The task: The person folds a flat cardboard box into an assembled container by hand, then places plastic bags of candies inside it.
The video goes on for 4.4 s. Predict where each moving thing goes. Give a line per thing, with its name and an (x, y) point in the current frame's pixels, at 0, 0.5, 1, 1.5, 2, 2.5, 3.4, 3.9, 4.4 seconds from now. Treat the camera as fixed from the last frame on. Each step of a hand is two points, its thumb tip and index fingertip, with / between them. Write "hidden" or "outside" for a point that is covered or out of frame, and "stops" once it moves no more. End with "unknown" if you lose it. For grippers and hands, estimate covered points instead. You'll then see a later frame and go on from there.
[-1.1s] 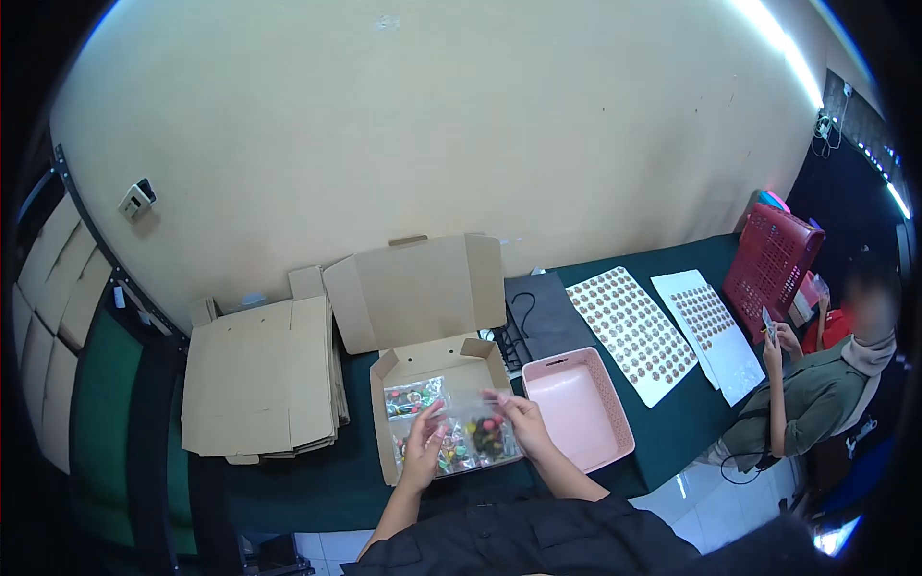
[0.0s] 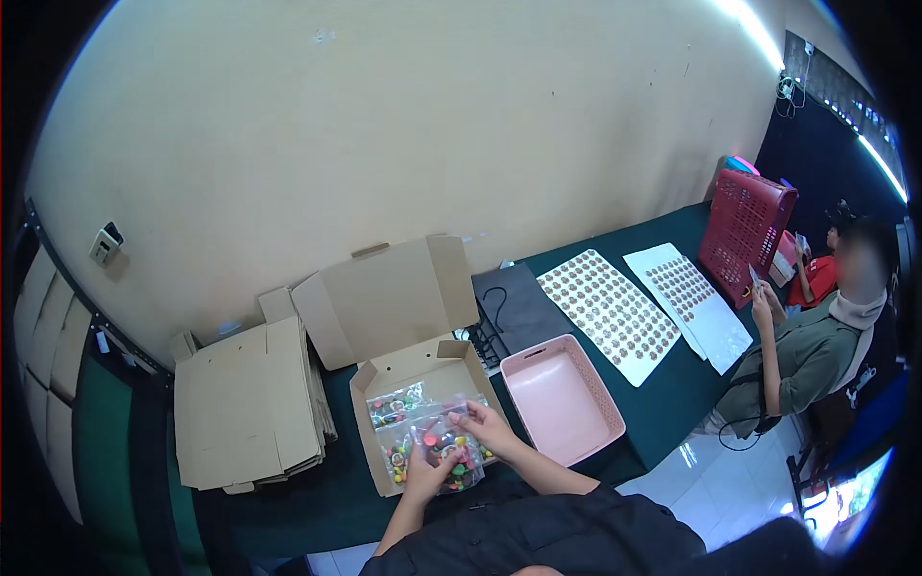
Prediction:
clear plastic bag of colorful candies: (448, 451) (445, 454) (444, 436) (444, 426) (465, 390) (415, 403) (464, 433) (465, 413) (440, 385)
left hand: (456, 447)/(440, 423) (423, 435)/(433, 435) (442, 437)/(425, 410) (431, 422)/(436, 416) (449, 433)/(430, 403) (432, 423)/(421, 404) (451, 439)/(448, 428) (448, 447)/(439, 421) (406, 397)/(390, 374)
right hand: (455, 416)/(446, 412) (454, 428)/(445, 432) (448, 425)/(435, 413) (447, 411)/(443, 406) (489, 372)/(472, 374) (445, 420)/(449, 391) (470, 428)/(468, 428) (493, 396)/(485, 399) (475, 395)/(480, 379)

